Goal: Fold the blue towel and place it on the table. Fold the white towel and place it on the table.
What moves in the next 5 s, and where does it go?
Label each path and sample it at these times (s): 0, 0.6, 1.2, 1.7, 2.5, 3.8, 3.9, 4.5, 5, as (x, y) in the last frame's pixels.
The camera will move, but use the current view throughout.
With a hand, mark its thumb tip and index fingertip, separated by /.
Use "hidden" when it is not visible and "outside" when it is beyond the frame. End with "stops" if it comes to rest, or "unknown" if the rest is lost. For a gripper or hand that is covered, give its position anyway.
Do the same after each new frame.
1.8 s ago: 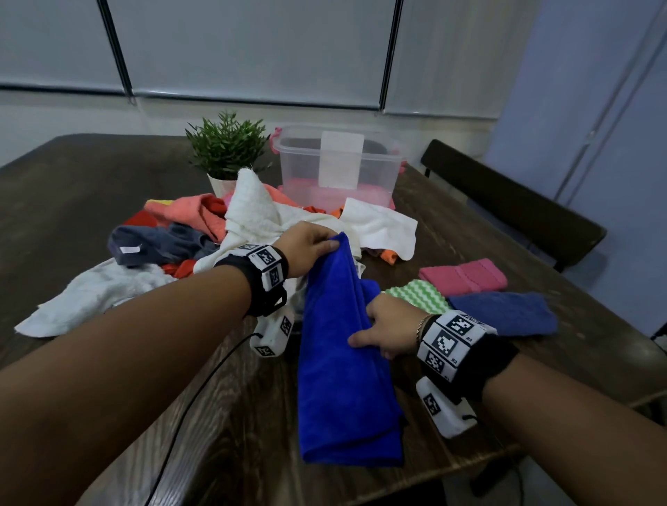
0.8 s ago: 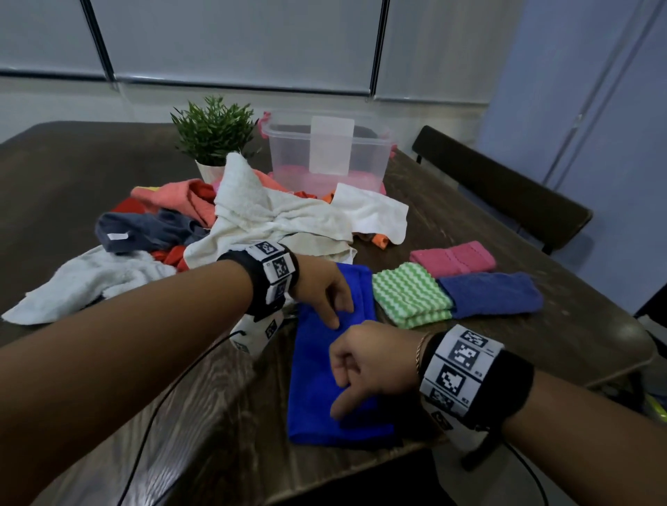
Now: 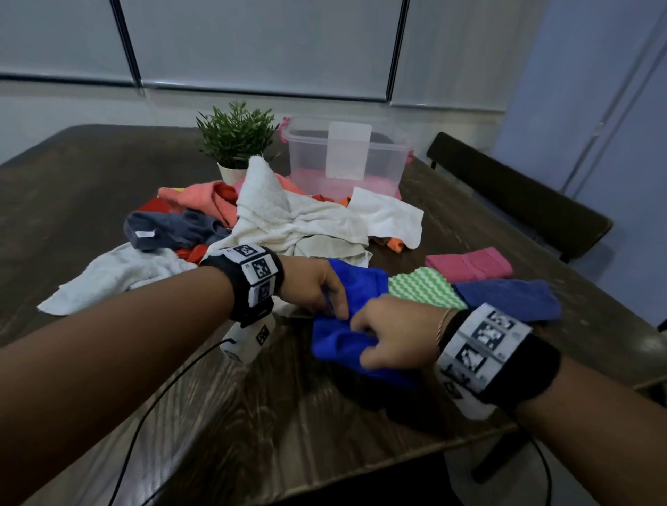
royal blue towel: (352, 326) (356, 297) (349, 305) (354, 265) (385, 288) (400, 303) stops
green and white zigzag cloth: (425, 289) (425, 289) (425, 289) (421, 295) (407, 237) (406, 257) stops
left hand: (323, 310)/(345, 316) (342, 284)/(332, 286) (346, 283)/(338, 280) (339, 251)/(343, 240) (381, 240)/(379, 243) (411, 239)/(389, 252) (371, 233)/(364, 243) (312, 303)/(301, 286) (337, 266)/(343, 245)
right hand: (359, 358)/(372, 349) (375, 288)/(376, 266) (362, 293)/(361, 275) (394, 309)/(420, 297) (413, 229)/(410, 244) (448, 239)/(445, 231) (430, 221)/(423, 216) (329, 300)/(330, 288) (388, 241)/(396, 237)

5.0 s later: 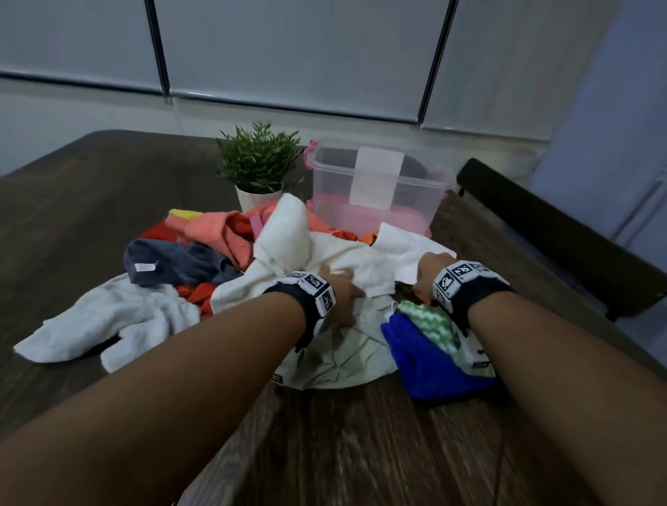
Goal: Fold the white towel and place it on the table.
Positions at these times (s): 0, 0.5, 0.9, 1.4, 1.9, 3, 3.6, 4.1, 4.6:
small white towel: (406, 250) (409, 254) (408, 250) (416, 235) (393, 224) (329, 326) (328, 368) (326, 365) (335, 281)
large cream towel: (295, 252) (315, 252) (318, 252) (325, 252) hidden (301, 261) stops
left hand: (356, 320)/(365, 292) (353, 323)/(362, 295) (353, 324)/(362, 295) (369, 314)/(361, 283) (356, 170)/(363, 158) (302, 266)/(303, 259) (286, 380)/(285, 369) (290, 333)/(279, 326) (290, 247)/(280, 256)
right hand: (416, 291)/(426, 287) (426, 300)/(435, 291) (420, 295)/(429, 290) (442, 207)/(433, 210) (409, 143)/(415, 134) (370, 283)/(368, 281) (377, 372)/(371, 367) (359, 362)/(359, 339) (379, 269)/(395, 275)

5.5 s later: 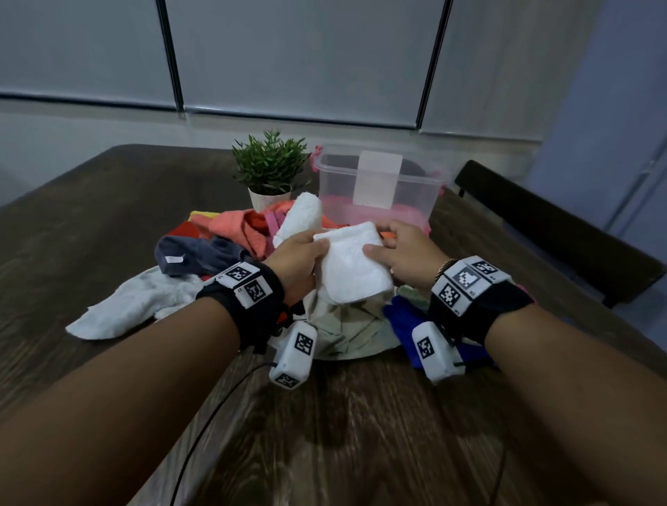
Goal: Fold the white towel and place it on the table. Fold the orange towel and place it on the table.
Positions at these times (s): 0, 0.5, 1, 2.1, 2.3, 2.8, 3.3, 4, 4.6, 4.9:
green and white zigzag cloth: (413, 296) (413, 296) (460, 321) (432, 322) stops
small white towel: (352, 263) (455, 265) (473, 263) (443, 301) (438, 297) stops
orange towel: (387, 236) (387, 236) (387, 236) (387, 236) (387, 236) (387, 236) (424, 245) (435, 201) (378, 222) (351, 244)
left hand: (326, 246)/(338, 238) (422, 262)/(420, 246) (448, 324)/(437, 329) (404, 306)/(398, 314) (410, 316)/(401, 325) (393, 265)/(394, 269) (413, 286)/(438, 284) (420, 159)/(426, 154) (397, 137)/(394, 134) (329, 138)/(328, 141)
right hand: (364, 247)/(368, 227) (469, 256)/(470, 251) (487, 247)/(486, 244) (448, 300)/(446, 300) (428, 302)/(428, 289) (415, 312)/(425, 293) (403, 317)/(415, 286) (404, 319)/(416, 284) (377, 190)/(400, 174) (394, 218)/(383, 219)

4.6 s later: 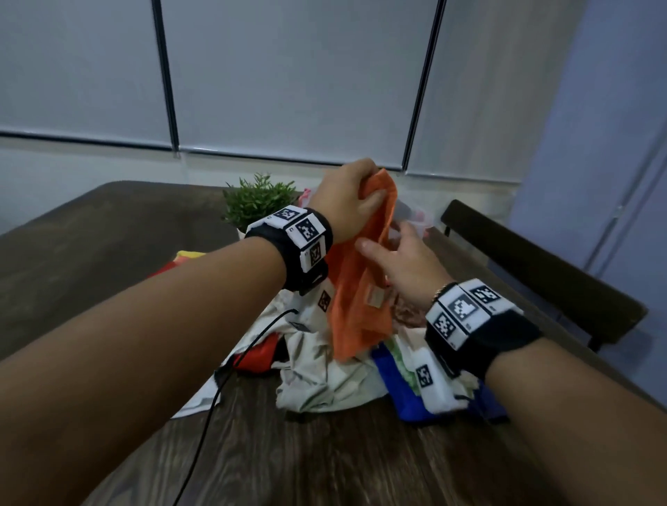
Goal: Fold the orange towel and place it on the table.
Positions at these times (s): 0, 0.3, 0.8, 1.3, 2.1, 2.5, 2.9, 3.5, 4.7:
orange towel: (362, 271) (333, 295) (325, 301) (319, 423) (322, 403) (316, 392) (315, 393) (330, 330) (330, 446)
left hand: (379, 190)/(376, 187) (314, 190)/(314, 191) (277, 203)/(282, 207) (283, 439)/(278, 437) (263, 352)/(266, 357) (260, 337)/(258, 336) (278, 349)/(272, 329) (298, 263)/(295, 251) (304, 447)/(300, 444)
right hand: (360, 240)/(383, 223) (378, 265)/(367, 266) (374, 242)/(365, 240) (382, 443)/(363, 449) (380, 356)/(367, 355) (360, 361)/(352, 359) (341, 377)/(338, 361) (356, 266)/(357, 241) (366, 440)/(359, 438)

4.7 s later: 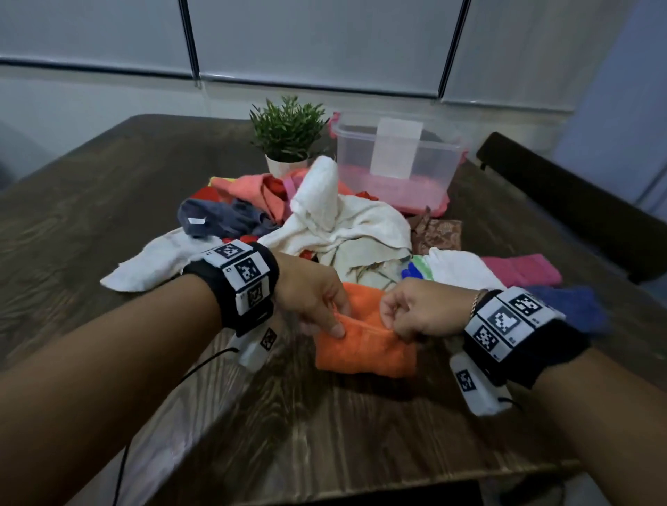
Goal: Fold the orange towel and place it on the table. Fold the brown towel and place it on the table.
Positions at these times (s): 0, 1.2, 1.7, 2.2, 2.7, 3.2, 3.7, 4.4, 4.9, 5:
orange towel: (366, 334) (370, 294) (390, 246) (470, 231) (462, 258) (444, 263) (461, 256) stops
brown paisley cloth: (435, 234) (435, 234) (435, 234) (435, 234) (435, 234) (435, 234) (433, 228) (436, 223) (420, 182) (411, 176)
large cream towel: (331, 217) (331, 217) (331, 217) (331, 217) (331, 217) (331, 217) (354, 198) (354, 206) (335, 185) (335, 185)
left hand: (341, 338)/(337, 337) (367, 272)/(367, 255) (372, 232)/(362, 230) (441, 251)/(419, 233) (447, 269)/(424, 259) (418, 263)/(417, 271) (378, 277)/(384, 247) (379, 275)/(381, 243) (392, 196)/(387, 193) (403, 161)/(387, 158)
right hand: (397, 335)/(391, 333) (367, 287)/(368, 272) (400, 234)/(399, 230) (479, 224)/(484, 214) (438, 250)/(439, 240) (420, 267)/(429, 243) (443, 234)/(455, 233) (448, 217)/(457, 212) (440, 149)/(437, 141) (430, 144)/(431, 138)

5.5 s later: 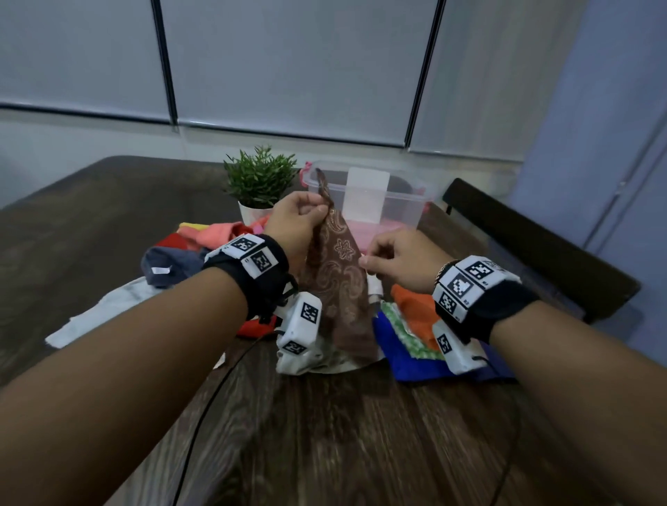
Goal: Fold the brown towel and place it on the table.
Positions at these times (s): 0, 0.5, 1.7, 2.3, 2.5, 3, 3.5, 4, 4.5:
brown paisley cloth: (339, 276) (330, 279) (324, 233) (310, 335) (307, 299) (312, 203) (307, 247) (309, 308) (296, 328)
left hand: (323, 209)/(325, 204) (340, 218)/(338, 210) (271, 170)/(278, 172) (261, 255)/(263, 256) (247, 199)/(253, 203) (236, 89)/(241, 94) (270, 145)/(277, 152) (253, 143)/(256, 147) (267, 266)/(268, 273)
right hand: (357, 261)/(367, 263) (366, 200)/(366, 198) (397, 177)/(389, 181) (378, 264)/(379, 269) (390, 216)/(382, 214) (414, 102)/(408, 98) (386, 160)/(380, 161) (395, 154)/(390, 153) (370, 287)/(362, 290)

